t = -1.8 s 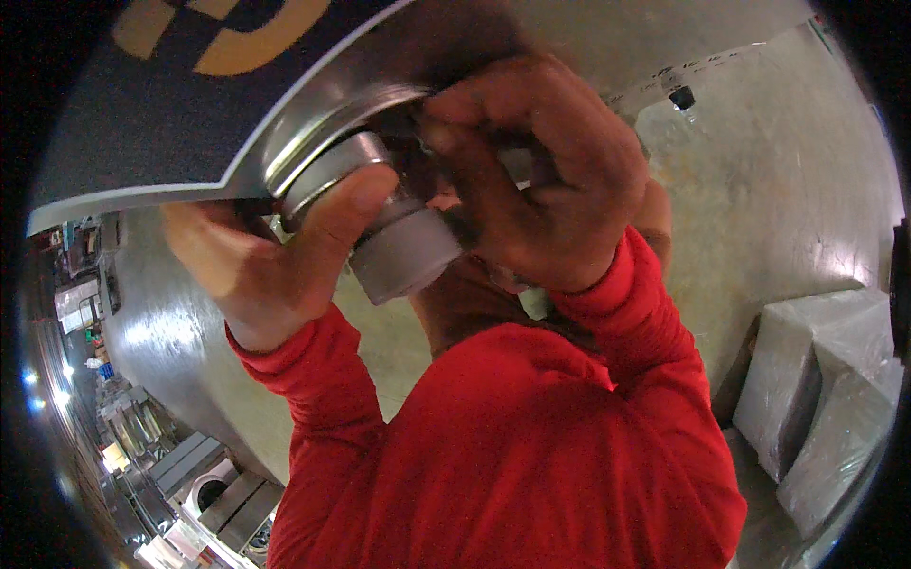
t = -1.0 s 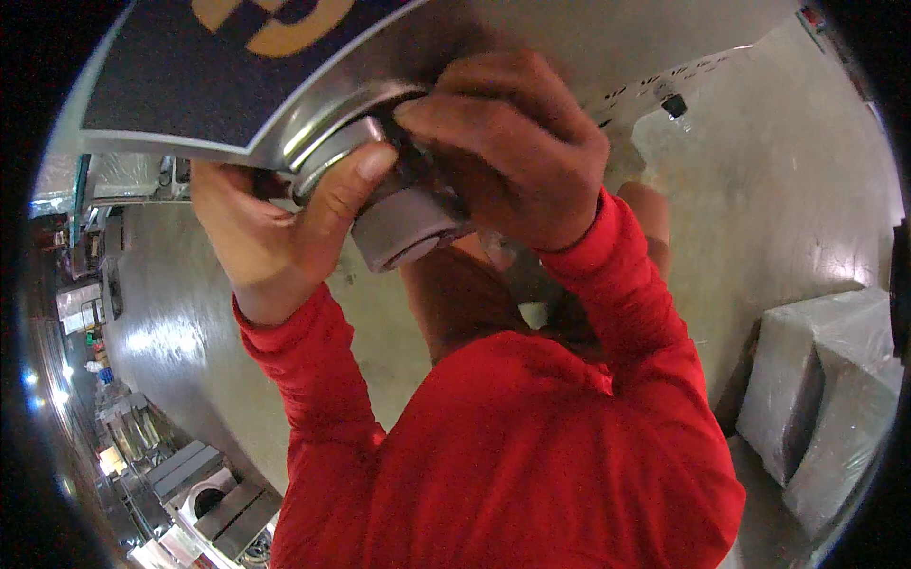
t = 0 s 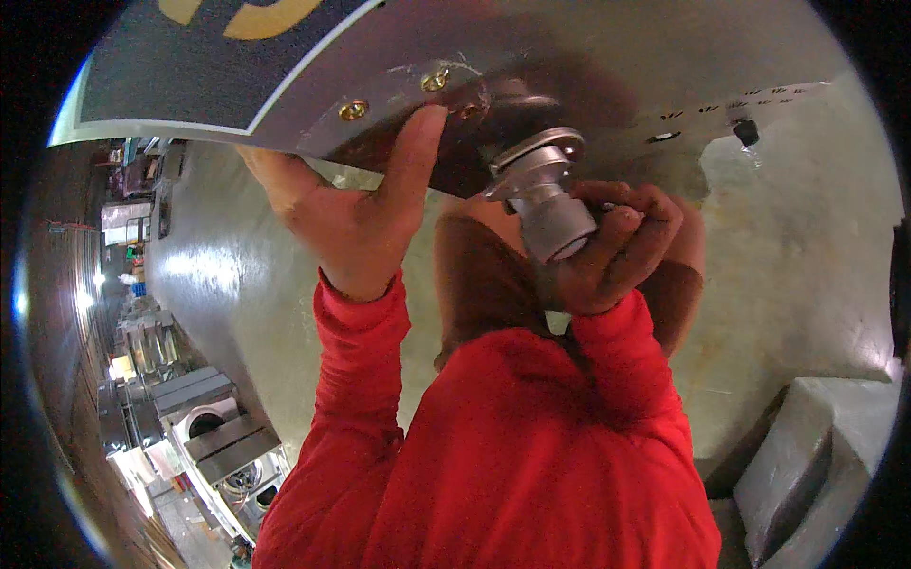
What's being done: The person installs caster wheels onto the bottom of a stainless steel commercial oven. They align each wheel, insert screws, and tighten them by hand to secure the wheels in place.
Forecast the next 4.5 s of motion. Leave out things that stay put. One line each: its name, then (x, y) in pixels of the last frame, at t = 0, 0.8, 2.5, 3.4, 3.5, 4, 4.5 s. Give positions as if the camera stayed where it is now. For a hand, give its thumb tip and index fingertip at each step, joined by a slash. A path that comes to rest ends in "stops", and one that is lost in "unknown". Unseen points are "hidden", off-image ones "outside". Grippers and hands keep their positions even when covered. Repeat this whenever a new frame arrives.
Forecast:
silver lever handle with plastic-wrapped grip: (547, 202) (530, 251) (533, 256) (554, 234) (552, 235) (547, 245) (577, 290)
left hand: (429, 115)/(305, 73) (415, 93)/(391, 74) (517, 92)/(506, 76) outside (567, 6)/(557, 1) (560, 68)/(543, 61) (499, 82)/(490, 53)
right hand: (619, 211)/(624, 189) (575, 236)/(574, 230) (557, 230)/(553, 220) (566, 199)/(576, 187) (569, 198)/(578, 186) (566, 217)/(569, 197) (588, 282)/(597, 271)

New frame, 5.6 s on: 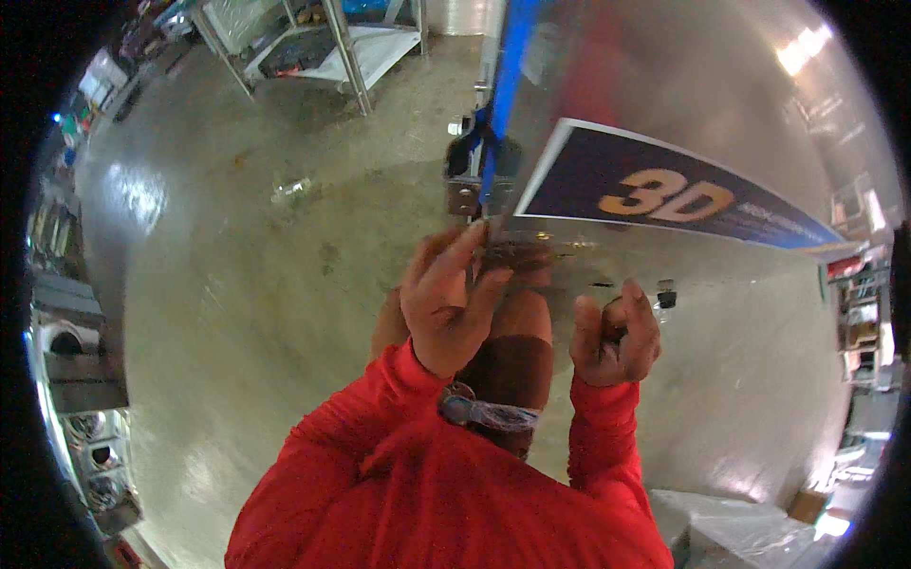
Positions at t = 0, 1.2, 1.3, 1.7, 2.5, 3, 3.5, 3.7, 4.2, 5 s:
silver lever handle with plastic-wrapped grip: (477, 411) (477, 411) (477, 411) (477, 411) (477, 411) (455, 400) (514, 347) (502, 338) (491, 291) (475, 291)
stainless steel oven door with 3D label: (697, 199) (735, 218) (729, 195) (720, 206) (714, 173) (711, 195) stops
left hand: (499, 279)/(478, 234) (517, 374)/(520, 375) (540, 412)/(546, 415) (621, 457)/(630, 456) (329, 321)/(337, 324) (321, 284)/(306, 222) (463, 421)/(428, 214) (476, 413)/(450, 240) (489, 308)/(461, 209) (508, 258)/(465, 187)
right hand: (586, 297)/(617, 281) (604, 204)/(849, 189) (610, 221)/(827, 156) (679, 333)/(807, 150) (771, 233)/(753, 170) (473, 410)/(477, 397) (573, 352)/(580, 346) (574, 333)/(582, 333) (517, 318)/(544, 299) (647, 311)/(658, 290)

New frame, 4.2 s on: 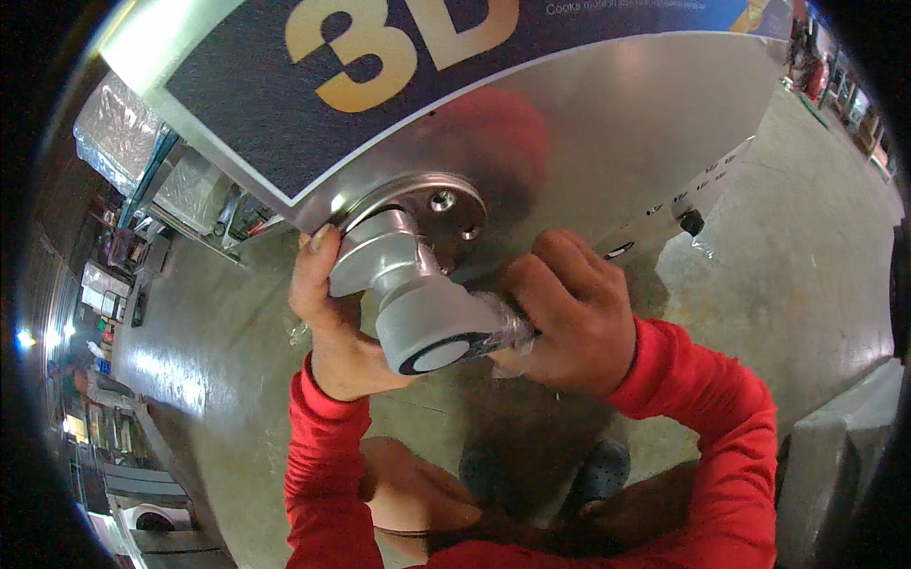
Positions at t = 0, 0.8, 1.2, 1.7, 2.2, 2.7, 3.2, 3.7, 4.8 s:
silver lever handle with plastic-wrapped grip: (427, 306) (402, 315) (377, 316) (373, 318) (408, 329) (449, 316) (463, 310) (461, 312) (464, 323)
left hand: (467, 333)/(324, 230) (448, 264)/(283, 199) (421, 248)/(272, 191) (425, 267)/(275, 194) (435, 281)/(274, 229) (463, 290)/(365, 230) (476, 295)/(374, 231) (476, 298)/(375, 232) (480, 310)/(379, 244)
right hand: (501, 326)/(506, 283) (656, 224)/(650, 190) (574, 427)/(575, 432) (615, 350)/(611, 349) (590, 246)/(591, 225) (512, 261)/(487, 233) (489, 239)/(496, 224) (488, 238)/(490, 226) (492, 245)/(500, 225)

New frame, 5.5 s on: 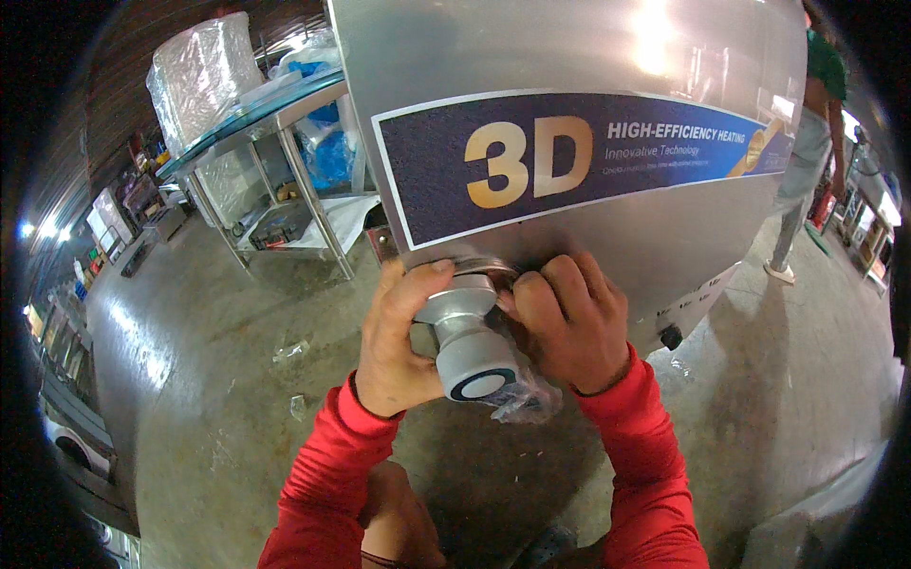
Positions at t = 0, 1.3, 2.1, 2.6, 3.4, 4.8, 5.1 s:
silver lever handle with plastic-wrapped grip: (475, 353) (473, 357) (472, 355) (476, 363) (473, 361) (470, 361) (380, 337)
left hand: (490, 351)/(443, 273) (485, 344)/(443, 271) (485, 331)/(433, 273) (486, 343)/(437, 276) (484, 345)/(432, 278) (472, 336)/(424, 277) (431, 293)/(358, 233)
right hand: (509, 302)/(522, 282) (504, 308)/(520, 287) (508, 301)/(521, 287) (520, 313)/(522, 291) (502, 303)/(526, 286) (505, 299)/(516, 288) (542, 321)/(555, 306)

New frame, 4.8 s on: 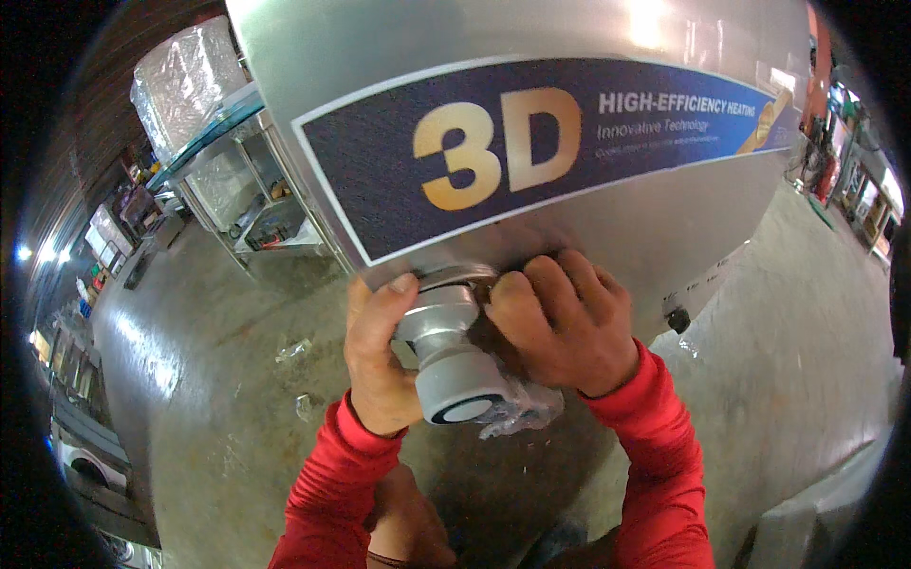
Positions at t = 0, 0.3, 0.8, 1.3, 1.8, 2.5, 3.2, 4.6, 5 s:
silver lever handle with plastic-wrapped grip: (460, 370) (365, 348) (368, 382) (435, 373) (408, 376) (430, 377) (434, 387) (398, 380) (432, 380)
small silver screw: (487, 292) (481, 288) (470, 281) (459, 274) stops
small silver screw: hidden hidden hidden hidden (502, 336) (482, 326) (491, 330) (471, 322) (489, 326)
left hand: (464, 339)/(402, 286) (419, 294)/(332, 240) (438, 321)/(314, 251) (466, 327)/(338, 262) (458, 314)/(305, 239) (467, 341)/(346, 279) (469, 349)/(337, 295) (462, 329)/(277, 259) (473, 339)/(335, 286)
right hand: (495, 303)/(504, 291) (539, 319)/(551, 304) (536, 448)/(544, 432) (564, 439)/(564, 435) (537, 361)/(538, 347) (515, 333)/(503, 327) (514, 344)/(503, 329) (498, 345)/(496, 337) (514, 328)/(511, 322)

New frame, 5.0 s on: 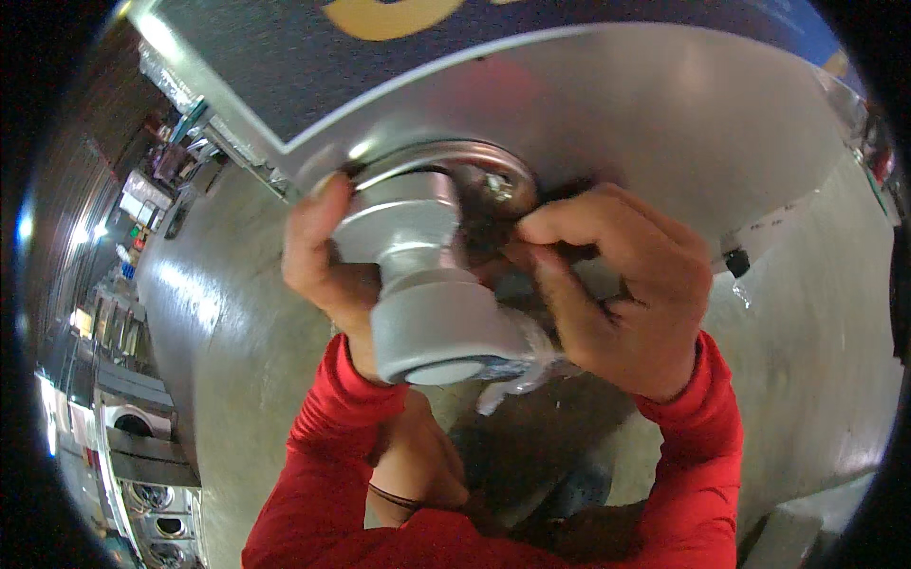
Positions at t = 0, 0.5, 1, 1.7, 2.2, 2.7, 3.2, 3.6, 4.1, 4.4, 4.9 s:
silver lever handle with plastic-wrapped grip: (434, 306) (473, 318) (458, 312) (412, 297) (358, 308) (433, 312) (430, 301) (448, 295) (452, 303) (452, 302) (454, 310)
small silver screw: (514, 238) (545, 244) (551, 221) (559, 186) (514, 223) (514, 236) hidden hidden hidden hidden hidden
left hand: (495, 254)/(308, 190) (510, 279)/(362, 193) (518, 271)/(335, 188) (484, 253)/(270, 175) (411, 212)/(235, 151) (509, 253)/(266, 171) (497, 253)/(297, 173) (511, 261)/(332, 182) (505, 282)/(335, 195) (492, 267)/(333, 201) (508, 288)/(345, 208)
right hand: (548, 242)/(541, 234) (575, 246)/(565, 240) (560, 272)/(542, 251) (576, 209)/(583, 182) (545, 235)/(547, 213) (549, 242)/(554, 232) (520, 272)/(532, 246) (544, 268)/(541, 240) (556, 268)/(542, 234) (557, 272)/(540, 233) (546, 271)/(536, 240)

